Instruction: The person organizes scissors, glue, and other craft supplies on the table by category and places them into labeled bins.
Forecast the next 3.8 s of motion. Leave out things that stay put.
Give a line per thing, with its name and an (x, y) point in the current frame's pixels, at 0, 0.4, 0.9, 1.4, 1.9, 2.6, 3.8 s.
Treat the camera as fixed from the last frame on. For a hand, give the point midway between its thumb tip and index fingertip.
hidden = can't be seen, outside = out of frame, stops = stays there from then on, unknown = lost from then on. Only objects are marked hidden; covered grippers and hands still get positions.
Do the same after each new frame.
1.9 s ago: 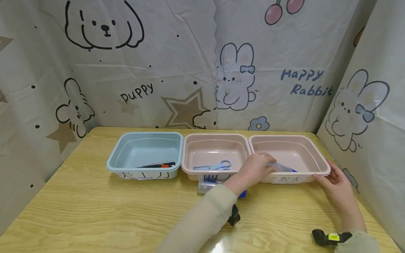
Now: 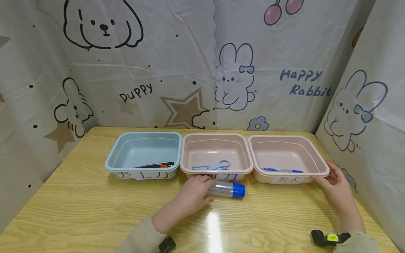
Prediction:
clear glue bottle with blue cap: (221, 190) (222, 194) (222, 195) (235, 193) (259, 182) (282, 163) (284, 167)
left hand: (215, 187) (214, 192) (213, 191) (223, 188) (242, 179) (263, 162) (270, 163)

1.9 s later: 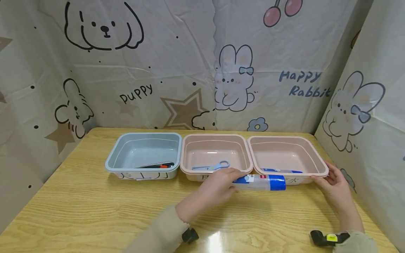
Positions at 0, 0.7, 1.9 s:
clear glue bottle with blue cap: (258, 182) (281, 164) (283, 167)
left hand: (242, 179) (263, 162) (270, 163)

